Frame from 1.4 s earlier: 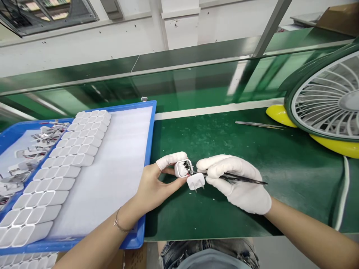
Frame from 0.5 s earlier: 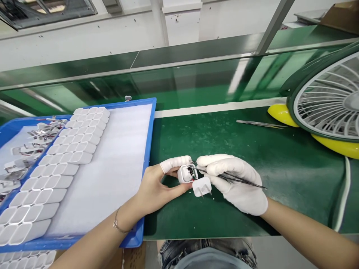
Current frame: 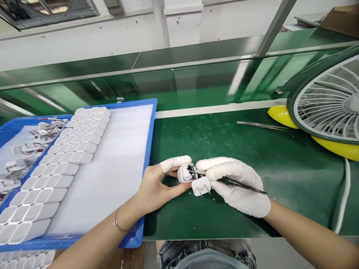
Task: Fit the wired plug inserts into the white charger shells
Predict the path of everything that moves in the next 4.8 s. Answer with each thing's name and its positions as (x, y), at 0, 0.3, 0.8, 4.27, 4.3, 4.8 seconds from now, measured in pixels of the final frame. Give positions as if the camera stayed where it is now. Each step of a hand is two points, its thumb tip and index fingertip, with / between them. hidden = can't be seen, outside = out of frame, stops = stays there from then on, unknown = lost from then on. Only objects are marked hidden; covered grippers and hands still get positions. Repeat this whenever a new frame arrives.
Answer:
black tweezers: (229, 182) (234, 174) (234, 166) (208, 152) stops
wired plug insert: (200, 185) (198, 181) (189, 172) hidden hidden hidden
wired plug insert: (280, 90) (280, 90) (280, 90) (280, 90) (280, 90) (274, 109)
left hand: (192, 184)/(192, 162) (191, 184)/(190, 157) (187, 183)/(186, 175) (8, 183)/(18, 180) (31, 182)/(38, 181) (70, 172)/(66, 173)
right hand: (208, 184)/(209, 181) (212, 177)/(217, 175) (212, 168)/(219, 166) (168, 102)/(166, 93) (168, 102)/(166, 93) (185, 95)/(185, 91)

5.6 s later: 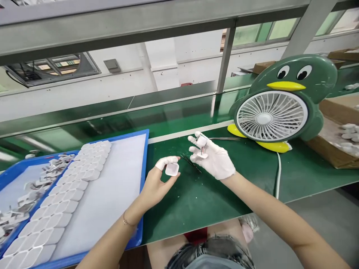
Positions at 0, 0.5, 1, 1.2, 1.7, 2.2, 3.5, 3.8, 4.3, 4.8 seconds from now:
white charger shell: (172, 170) (171, 169) (174, 173) (174, 173) (175, 175) (175, 174) (178, 180) (177, 178) (178, 180) (178, 176)
wired plug insert: (201, 146) (195, 159) (189, 171) (193, 164) (194, 165) (191, 168) (188, 176) (187, 174) (187, 176) (194, 176)
left hand: (177, 173)/(177, 161) (175, 175)/(171, 162) (177, 178)/(175, 165) (177, 178)/(175, 167) (178, 180)/(176, 168) (178, 181)/(177, 167) (181, 185)/(181, 177) (179, 182)/(178, 173) (178, 184)/(180, 175) (180, 181)/(183, 169)
right hand: (205, 138)/(201, 135) (189, 160)/(190, 150) (189, 176)/(184, 155) (190, 169)/(187, 155) (189, 164)/(187, 152) (187, 171)/(181, 159) (185, 178)/(177, 165) (187, 174)/(178, 166) (185, 176)/(175, 168) (187, 185)/(186, 151)

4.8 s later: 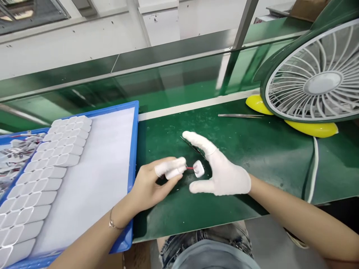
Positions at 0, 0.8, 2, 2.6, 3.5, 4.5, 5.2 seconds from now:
white charger shell: (176, 170) (174, 168) (179, 174) (183, 176) (184, 174) (156, 161) (140, 154)
wired plug insert: (197, 169) (179, 152) (191, 189) (190, 192) hidden (155, 142) (135, 141)
left hand: (177, 175)/(182, 161) (181, 167)/(173, 165) (182, 178)/(186, 162) (180, 179)/(186, 160) (178, 180)/(194, 171) (155, 148)/(155, 157) (135, 145)/(142, 152)
right hand: (188, 186)/(188, 137) (176, 177)/(182, 140) (181, 170)/(176, 155) (181, 183)/(173, 155) (182, 190)/(174, 170) (191, 154)/(182, 150) (198, 146)/(191, 145)

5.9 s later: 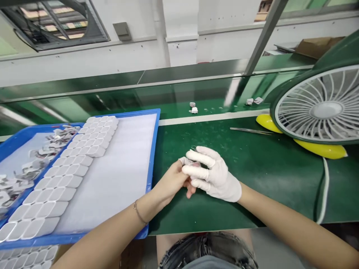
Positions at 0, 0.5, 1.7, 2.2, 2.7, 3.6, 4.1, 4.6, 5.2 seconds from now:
white charger shell: (191, 166) (189, 163) (198, 166) (191, 159) (191, 158) outside hidden hidden hidden
wired plug insert: (175, 141) (190, 146) (196, 150) (189, 147) (187, 146) hidden hidden hidden hidden
wired plug insert: (254, 101) (254, 101) (254, 101) (254, 101) (254, 101) hidden hidden (197, 105) (212, 150)
left hand: (199, 162)/(197, 170) (189, 152)/(192, 171) (202, 161)/(193, 156) (189, 151)/(197, 164) (190, 150)/(196, 162) outside (18, 181)/(8, 183) (86, 164)/(85, 163) (193, 181)/(205, 152)
right hand: (196, 182)/(185, 170) (213, 154)/(203, 139) (196, 174)/(197, 161) (198, 169)/(193, 147) (202, 159)/(199, 142) unknown

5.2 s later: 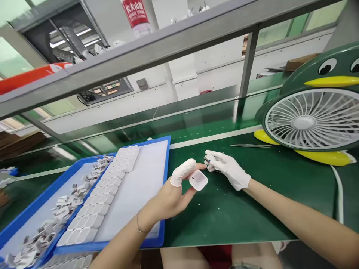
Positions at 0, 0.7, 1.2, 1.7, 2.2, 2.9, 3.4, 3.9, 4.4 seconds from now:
white charger shell: (198, 180) (190, 170) (196, 179) (197, 180) (199, 182) (198, 177) (198, 180) stops
wired plug insert: (209, 163) (213, 165) (209, 174) (208, 177) (211, 178) (200, 166) (197, 169) (203, 185) (208, 174)
left hand: (195, 186)/(198, 163) (193, 174)/(192, 164) (197, 184)/(197, 171) (198, 184)/(198, 174) (200, 187)/(204, 179) (201, 178)/(198, 175) (202, 180)/(197, 180) (200, 186)/(193, 164) (204, 184)/(201, 172)
right hand: (209, 158)/(207, 150) (208, 169)/(209, 158) (204, 175)/(199, 169) (205, 176)/(200, 174) (207, 182)/(198, 171) (197, 181)/(199, 168) (199, 186)/(197, 172) (203, 188)/(199, 165) (204, 173)/(203, 174)

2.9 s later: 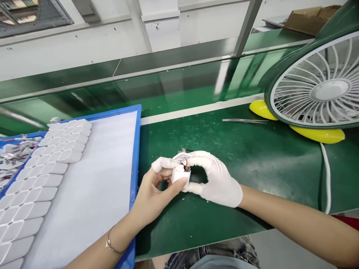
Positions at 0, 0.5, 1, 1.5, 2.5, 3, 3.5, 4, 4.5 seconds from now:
white charger shell: (181, 177) (181, 181) (181, 177) (182, 178) (178, 170) (177, 175) (179, 175) (184, 176) (181, 177)
wired plug insert: (183, 159) (179, 163) (189, 191) (196, 168) (204, 151) (197, 171) (197, 173) (202, 175) (187, 157)
left hand: (186, 177)/(180, 170) (188, 181)/(178, 179) (182, 186)/(172, 160) (189, 183)/(185, 165) (183, 178)/(180, 163) (182, 180)/(181, 163) (183, 180)/(181, 167) (184, 184)/(193, 174) (188, 179)/(179, 174)
right hand: (179, 184)/(184, 166) (182, 190)/(179, 171) (188, 190)/(184, 163) (189, 169)/(188, 170) (200, 157)/(203, 147) (196, 174)/(195, 164) (197, 172)/(194, 174) (195, 179)/(194, 142) (181, 187)/(184, 167)

